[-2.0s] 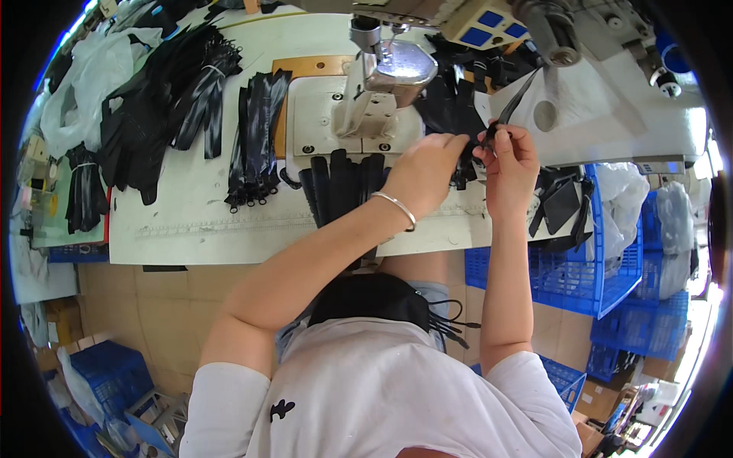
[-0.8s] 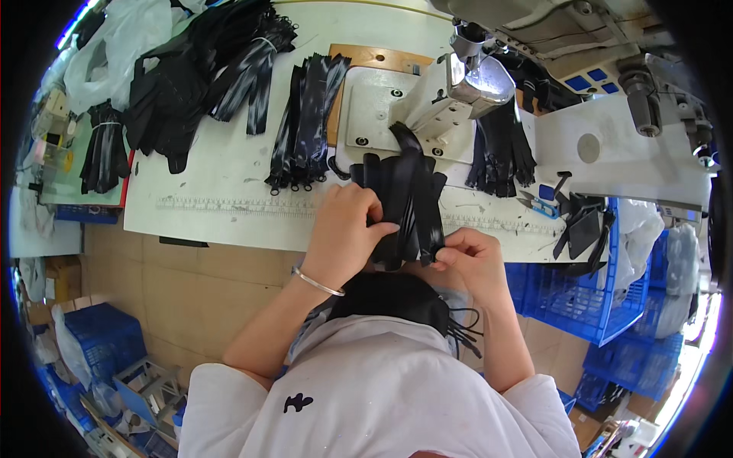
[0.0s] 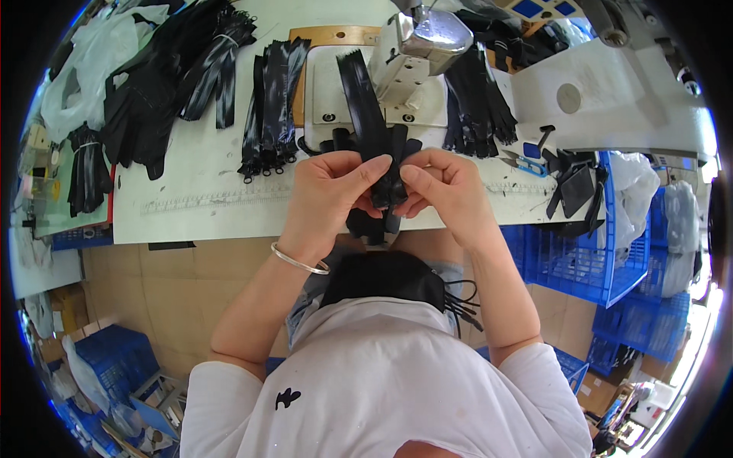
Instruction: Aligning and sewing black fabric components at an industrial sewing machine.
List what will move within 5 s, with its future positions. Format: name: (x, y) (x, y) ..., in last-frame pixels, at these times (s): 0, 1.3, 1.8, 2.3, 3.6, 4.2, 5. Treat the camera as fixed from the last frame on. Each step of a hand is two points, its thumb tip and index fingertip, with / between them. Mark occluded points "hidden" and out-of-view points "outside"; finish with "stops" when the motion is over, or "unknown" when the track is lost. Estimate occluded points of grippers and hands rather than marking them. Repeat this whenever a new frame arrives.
glossy black zipper: (369, 126) (399, 92) (404, 99) (400, 98) (400, 70) (395, 31) (283, 78)
matte black fabric strip: (383, 189) (399, 109) (405, 110) (402, 111) (407, 79) hidden hidden
left hand: (384, 160)/(383, 178) (398, 66)/(396, 87) (408, 57)/(398, 79) (408, 55)/(394, 85) (391, 84)/(386, 93) (383, 7)/(386, 14) (278, 109)/(272, 115)
right hand: (406, 168)/(403, 179) (414, 169)/(412, 180) (412, 167)/(407, 175) (407, 163)/(406, 171) (414, 121)/(409, 131) (429, 107)/(419, 118) (471, 133)/(474, 110)

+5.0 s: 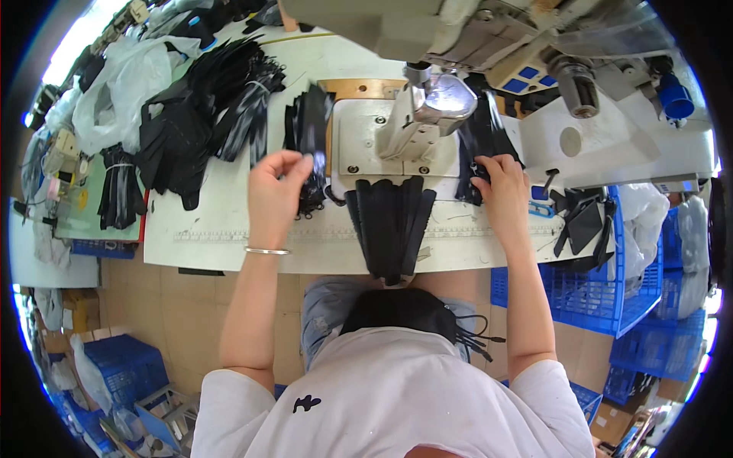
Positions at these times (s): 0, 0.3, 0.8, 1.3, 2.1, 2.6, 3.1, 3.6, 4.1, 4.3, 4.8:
glossy black zipper: (314, 132) (308, 148) (308, 148) (308, 148) (308, 148) (308, 148) hidden hidden hidden hidden hidden
glossy black zipper: (490, 128) (500, 127) (421, 214) (403, 195) (382, 170) (384, 164) (406, 155) (422, 155) (423, 151) stops
matte black fabric strip: hidden hidden hidden (390, 222) (378, 174) (387, 175) (406, 167) (420, 167) (421, 161) (419, 161) (426, 156)
left hand: (309, 160)/(304, 164) (315, 174)/(308, 172) (434, 244)/(414, 267) (387, 249)/(373, 236) (405, 213)/(404, 221) (407, 209)/(406, 212) (402, 128)/(397, 151) (417, 121)/(405, 139) (419, 114)/(407, 133) (418, 117)/(406, 141) (417, 187)/(418, 189)
right hand: (481, 180)/(484, 159) (506, 155)/(508, 148) (440, 293)/(434, 286) (436, 255)/(433, 249) (422, 221)/(421, 225) (415, 223)/(412, 234) (425, 224)/(427, 232) (424, 224)/(427, 235) (425, 215)/(427, 228) (421, 214)/(423, 227) (427, 208)/(427, 209)

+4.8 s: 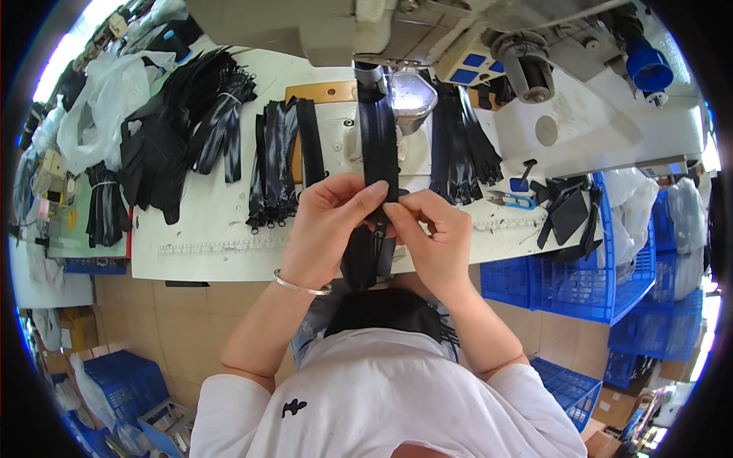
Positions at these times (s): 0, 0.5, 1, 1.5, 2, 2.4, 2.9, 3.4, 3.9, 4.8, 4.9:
glossy black zipper: (379, 149) (378, 150) (374, 133) (366, 103) (346, 84) (275, 154) stops
glossy black zipper: hidden hidden hidden hidden hidden (447, 142) (427, 183) (401, 215) (367, 208) (349, 179) (346, 176)
matte black fabric strip: (387, 158) (386, 156) (384, 137) hidden hidden hidden hidden hidden hidden hidden hidden
matte black fabric strip: hidden hidden hidden hidden hidden hidden hidden hidden (354, 232) (355, 191) (352, 189)
left hand: (378, 190)/(381, 192) (376, 189)/(374, 189) (370, 131)/(368, 138) (364, 75)/(356, 78) (336, 68)/(332, 71) (276, 181)/(268, 181) (403, 210)/(420, 225) (410, 238)/(401, 255) (362, 260)/(345, 248) (371, 220)/(353, 246) (370, 220)/(352, 246)
right hand: (391, 210)/(393, 211) (394, 217)/(393, 224) (391, 162)/(390, 175) (406, 165)/(401, 172) (465, 188)/(466, 170) (440, 198)/(443, 174) (445, 238)/(455, 204) (418, 290)/(413, 280) (405, 265)/(402, 248) (378, 239)/(377, 250) (377, 238)/(377, 249)

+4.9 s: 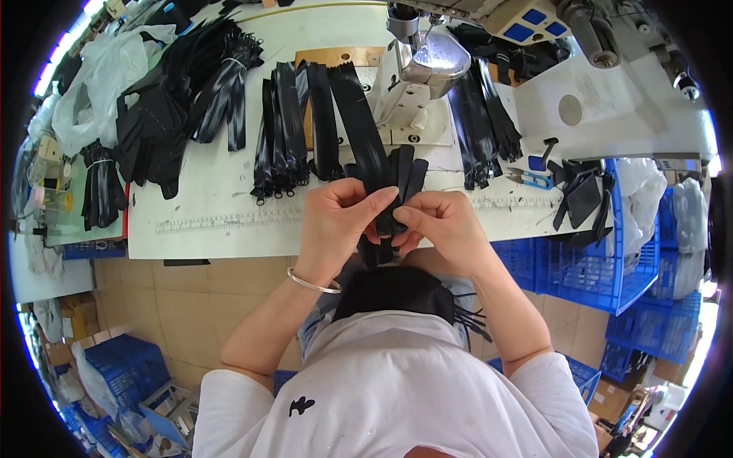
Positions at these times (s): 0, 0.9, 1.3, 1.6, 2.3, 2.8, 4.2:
glossy black zipper: (364, 141) (394, 124) (410, 121) (412, 119) (407, 109) (408, 113) (392, 48)
matte black fabric strip: (371, 156) (393, 140) (406, 136) (409, 132) (413, 118) (415, 121) hidden
left hand: (390, 190)/(369, 219) (387, 94)/(373, 123) (406, 75)/(389, 108) (406, 74)/(386, 104) (408, 161)/(411, 152) (406, 151)/(405, 161) (384, 28)/(376, 32)
right hand: (398, 210)/(395, 223) (414, 205)/(412, 208) (414, 197)/(411, 198) unknown

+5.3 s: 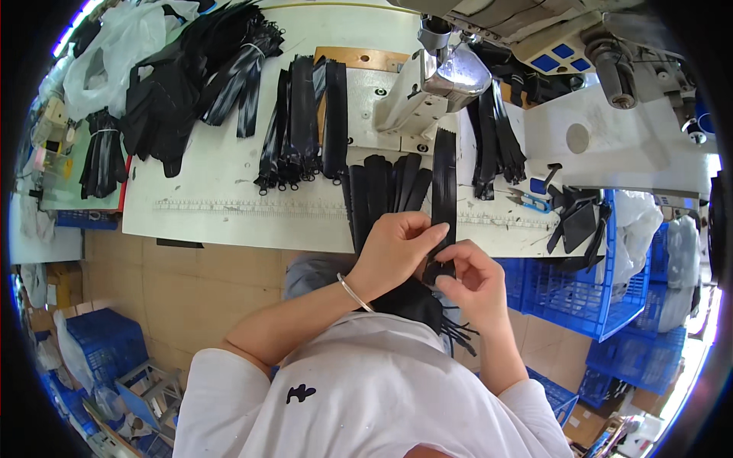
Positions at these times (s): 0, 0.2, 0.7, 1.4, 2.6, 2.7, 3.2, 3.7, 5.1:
glossy black zipper: (443, 200) (429, 202) (468, 216) (358, 145) (437, 127) (440, 125) (440, 125) (432, 113) (424, 65)
matte black fabric strip: hidden hidden (415, 206) (367, 155) (416, 142) (418, 141) (422, 139) (425, 125) hidden
left hand: (444, 227)/(425, 252) (429, 222)/(409, 243) (411, 233)/(396, 224) (379, 195)/(375, 212) (418, 91)/(395, 122) (420, 90)/(398, 120) (427, 84)/(407, 114) (427, 157)/(434, 149) (408, 50)/(409, 51)
right hand: (439, 274)/(439, 258) (432, 276)/(432, 273) (473, 267)/(470, 254) (390, 214)/(391, 214) (419, 211)/(421, 220) (419, 208)/(421, 218) (419, 199)/(418, 208) (419, 181)/(419, 180) (446, 109)/(437, 116)

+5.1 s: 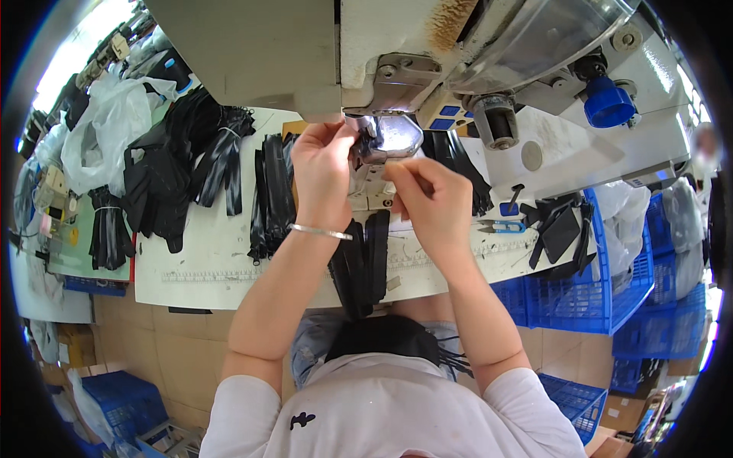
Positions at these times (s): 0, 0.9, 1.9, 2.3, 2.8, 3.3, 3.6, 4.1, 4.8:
glossy black zipper: (363, 140) (277, 186) stops
glossy black zipper: hidden (448, 187) (437, 240) (409, 268) (349, 239) (349, 219) (351, 201) (368, 196) (372, 198)
matte black fabric strip: hidden hidden (385, 245) (362, 257) (353, 249) (355, 232) (357, 213) (373, 207) (377, 205)
left hand: (353, 123)/(354, 124) (278, 208)/(269, 211) (382, 273)/(366, 264) (350, 257)/(346, 252) (354, 257)/(357, 267) (365, 249)/(363, 266) (361, 202)/(360, 218) (374, 174)/(371, 189) (380, 163)/(373, 177)
right hand: (393, 170)/(388, 177) (459, 233)/(463, 217) (438, 288)/(441, 254) (431, 300)/(432, 298) (368, 272)/(371, 270) (374, 269)/(372, 276) (382, 271)/(380, 276) (389, 265)/(388, 269) (385, 255)/(385, 257)

